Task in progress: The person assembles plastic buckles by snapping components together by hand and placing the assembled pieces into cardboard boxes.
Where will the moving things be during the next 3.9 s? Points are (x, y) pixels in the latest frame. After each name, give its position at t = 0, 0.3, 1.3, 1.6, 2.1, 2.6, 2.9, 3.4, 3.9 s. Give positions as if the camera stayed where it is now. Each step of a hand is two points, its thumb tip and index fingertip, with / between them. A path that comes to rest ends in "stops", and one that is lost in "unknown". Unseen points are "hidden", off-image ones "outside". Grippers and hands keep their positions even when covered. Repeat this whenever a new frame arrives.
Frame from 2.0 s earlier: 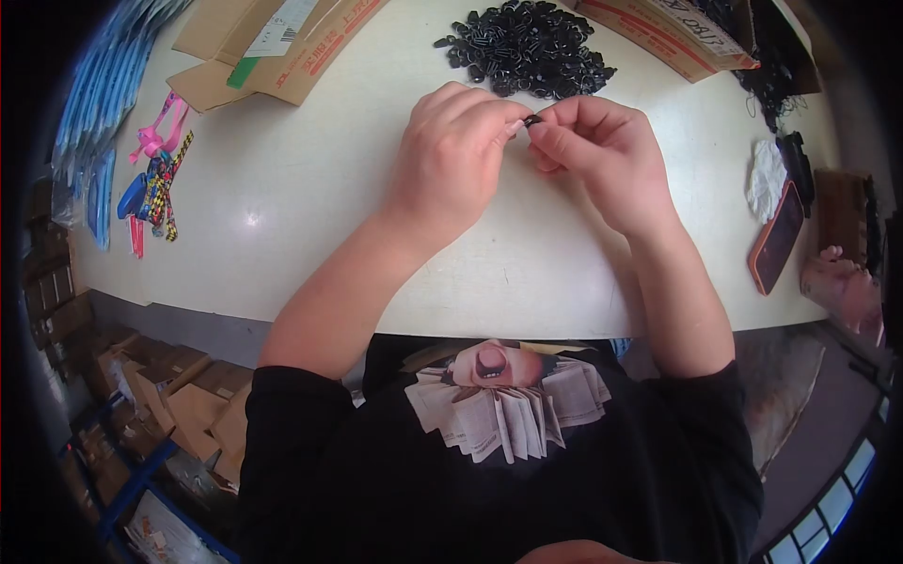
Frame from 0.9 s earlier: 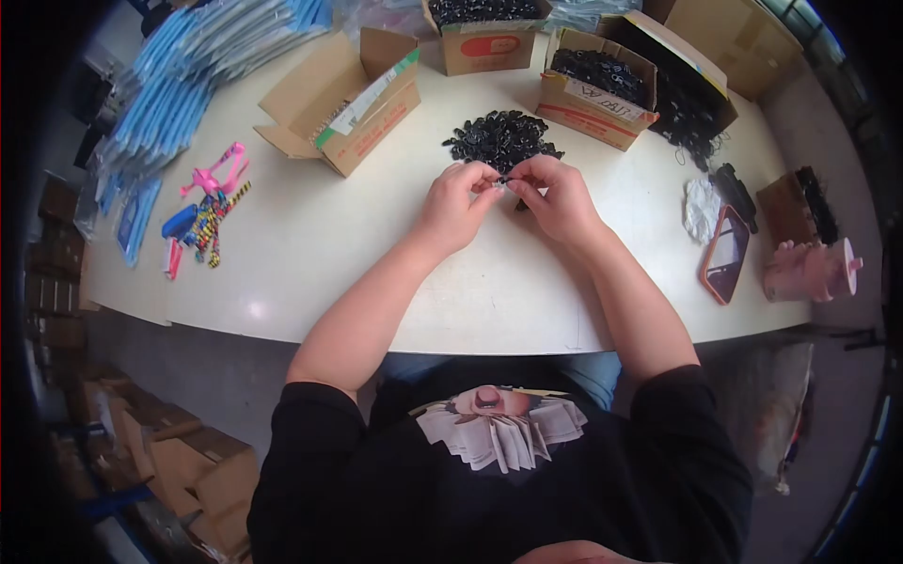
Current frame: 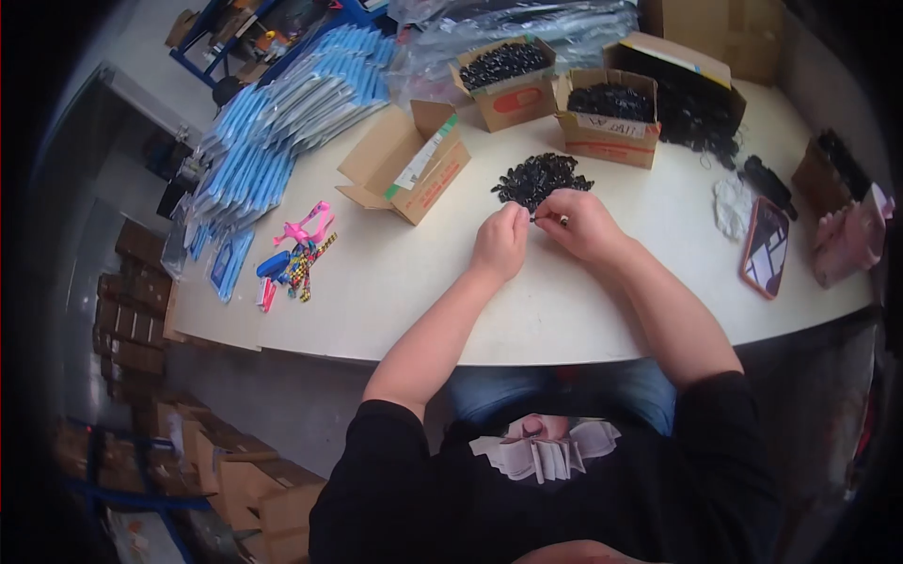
small black plastic buckle: hidden (559, 232) (557, 233) (533, 233) stops
left hand: (524, 212)/(520, 218) (438, 156)/(434, 158) (552, 240)/(545, 231) (535, 240)/(531, 229) (534, 241)/(529, 224) (531, 237)/(527, 233) stops
right hand: (545, 224)/(544, 217) (565, 170)/(567, 167) (566, 202)/(566, 198) (539, 238)/(540, 236) (539, 230)/(537, 225) (547, 236)/(549, 235) (543, 229)/(546, 237) stops

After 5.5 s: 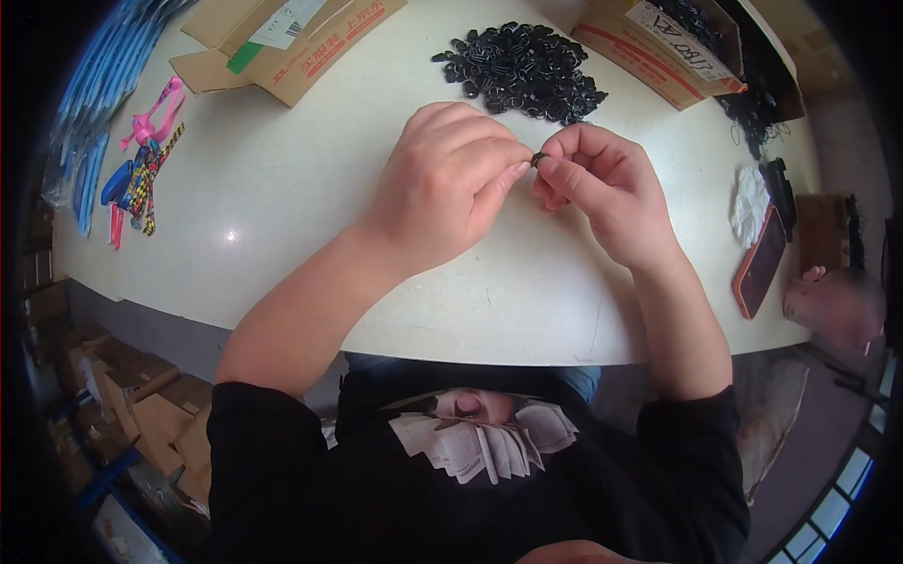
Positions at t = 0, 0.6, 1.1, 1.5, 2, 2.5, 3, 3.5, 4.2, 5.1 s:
small black plastic buckle: hidden hidden hidden hidden hidden hidden (565, 154) (565, 154) (552, 157) (521, 145)
left hand: (514, 167)/(517, 160) (510, 164)/(511, 162) (518, 159)/(521, 139) (516, 161)/(509, 153) (512, 148)/(505, 147) (510, 158)/(505, 155) outside (478, 118)/(491, 100) (504, 143)/(507, 133) (499, 146)/(503, 139)

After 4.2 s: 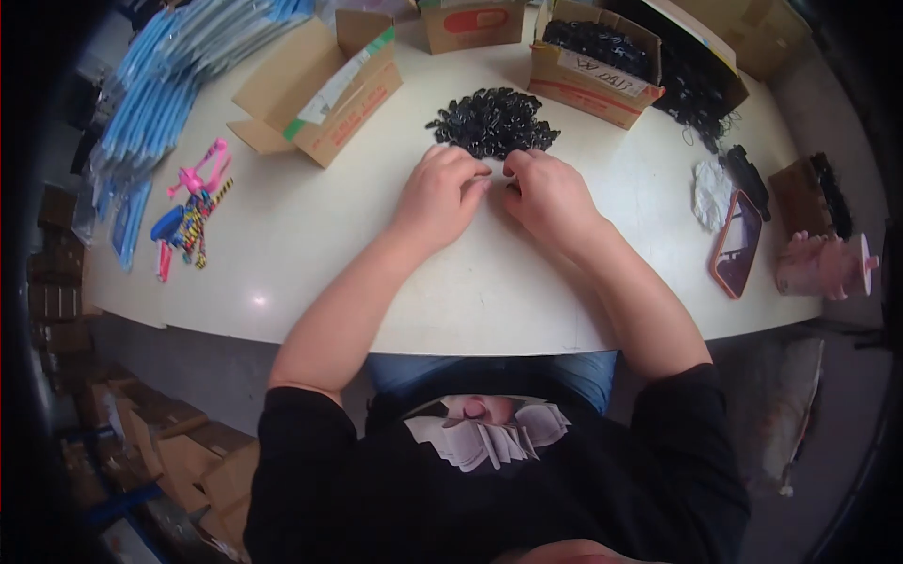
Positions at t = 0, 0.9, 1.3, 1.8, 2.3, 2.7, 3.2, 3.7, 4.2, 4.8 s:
small black plastic buckle: (514, 186) (484, 179) (482, 179) (476, 182) (475, 180) (484, 178) (485, 178) (479, 179) (476, 181) (476, 171)
left hand: (480, 183)/(481, 175) (475, 185)/(478, 179) (474, 184)/(477, 175) (465, 182)/(473, 151) (465, 184)/(478, 157) (473, 181)/(478, 176) (474, 182)/(477, 177) (470, 175)/(466, 178) (467, 178)/(463, 179) (474, 176)/(471, 168)
right hand: (515, 189)/(516, 178) (496, 184)/(494, 166) (490, 182)/(491, 182) (484, 187)/(490, 191) (486, 179)/(489, 190) (491, 177)/(495, 186) (491, 180)/(494, 189) (485, 184)/(487, 190) (486, 190)/(493, 183) (496, 177)/(495, 168)

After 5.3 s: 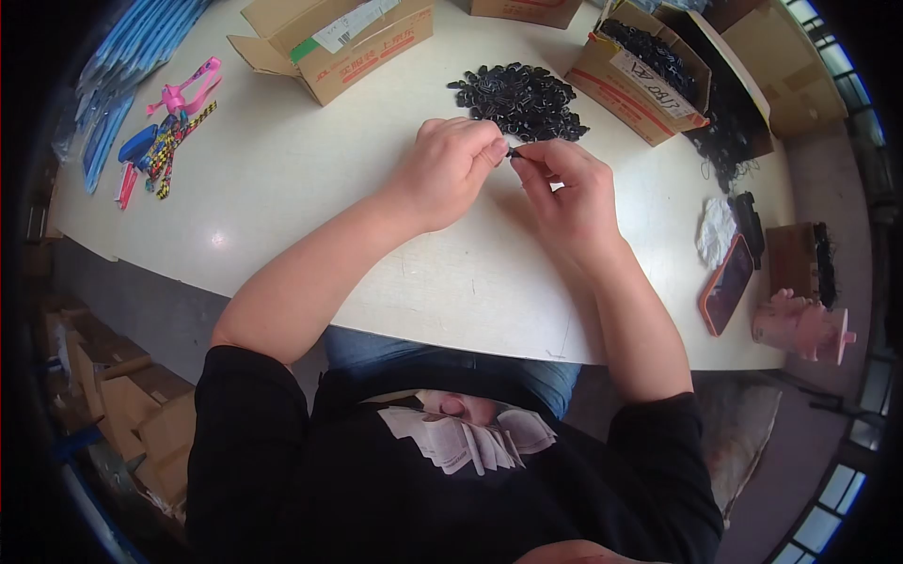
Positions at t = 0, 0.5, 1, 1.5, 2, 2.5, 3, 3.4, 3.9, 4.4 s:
left hand: (500, 148)/(491, 157) (501, 148)/(495, 151) outside/(380, 2) (377, 76)/(381, 72) (396, 84)/(402, 73) (396, 63)/(405, 60) (372, 81)/(369, 77) (379, 77)/(373, 73) (373, 93)/(368, 86) outside
right hand: (518, 166)/(523, 159) (517, 166)/(523, 159) (644, 86)/(644, 78) (641, 86)/(647, 70) (589, 131)/(591, 121) (588, 133)/(588, 125) (577, 139)/(578, 131) stops

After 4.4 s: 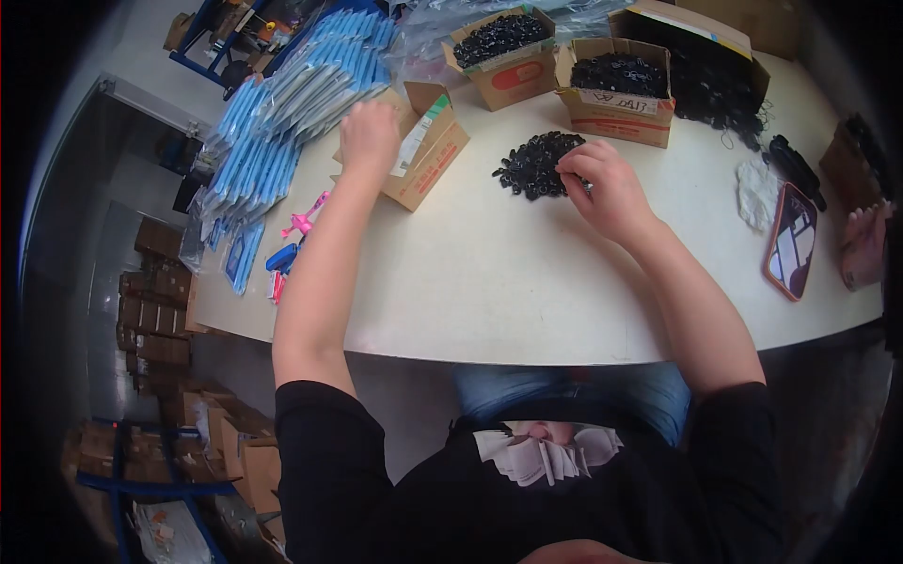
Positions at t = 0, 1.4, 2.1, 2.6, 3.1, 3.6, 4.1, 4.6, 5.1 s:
small black plastic buckle: hidden hidden hidden (595, 183) (554, 216) stops
left hand: (389, 116)/(389, 113) (532, 206)/(531, 178) (517, 193)/(514, 182) (514, 194)/(512, 183) (549, 231)/(544, 209) (549, 228)/(546, 221) (540, 217)/(540, 212) (536, 214)/(543, 220) (537, 216)/(538, 210)
right hand: (569, 176)/(565, 171) (545, 209)/(536, 200) (648, 70)/(647, 56) (598, 192)/(597, 182) (554, 205)/(553, 205) (551, 208)/(547, 202) (552, 215)/(549, 203) (553, 215)/(549, 205) (549, 217)/(551, 220)

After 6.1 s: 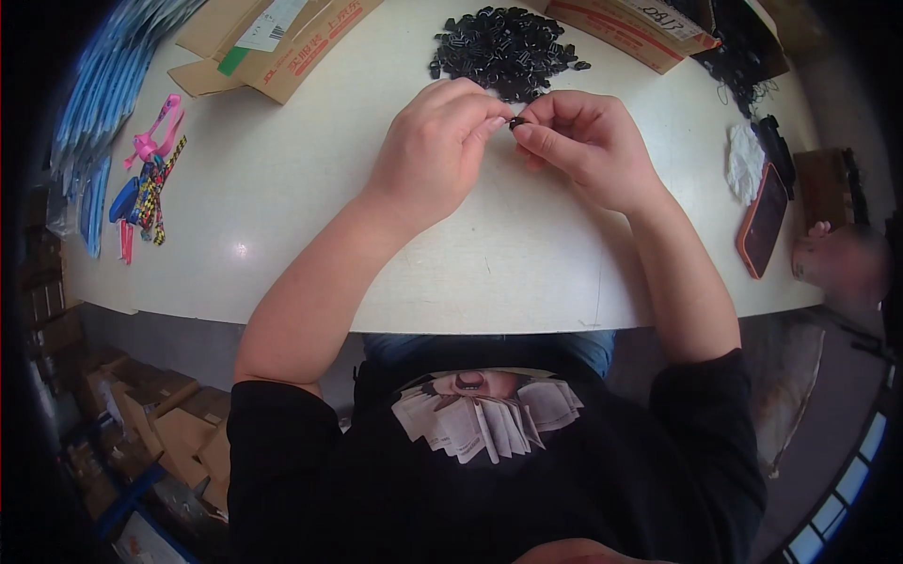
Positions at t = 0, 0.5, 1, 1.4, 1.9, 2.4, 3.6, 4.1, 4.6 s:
small black plastic buckle: hidden hidden hidden hidden hidden hidden hidden (441, 78) (448, 119)
left hand: (493, 115)/(494, 113) (485, 117)/(484, 118) (496, 116)/(499, 100) (500, 114)/(490, 119) (494, 112)/(498, 101) (496, 109)/(480, 122) (415, 63)/(419, 54) (427, 69)/(425, 63) (432, 119)/(440, 108)
right hand: (519, 133)/(519, 136) (514, 142)/(521, 130) (523, 123)/(529, 108) (520, 126)/(525, 117) (526, 124)/(530, 115) (511, 136)/(518, 129) (575, 41)/(570, 25) (553, 87)/(545, 74) (540, 105)/(529, 91)

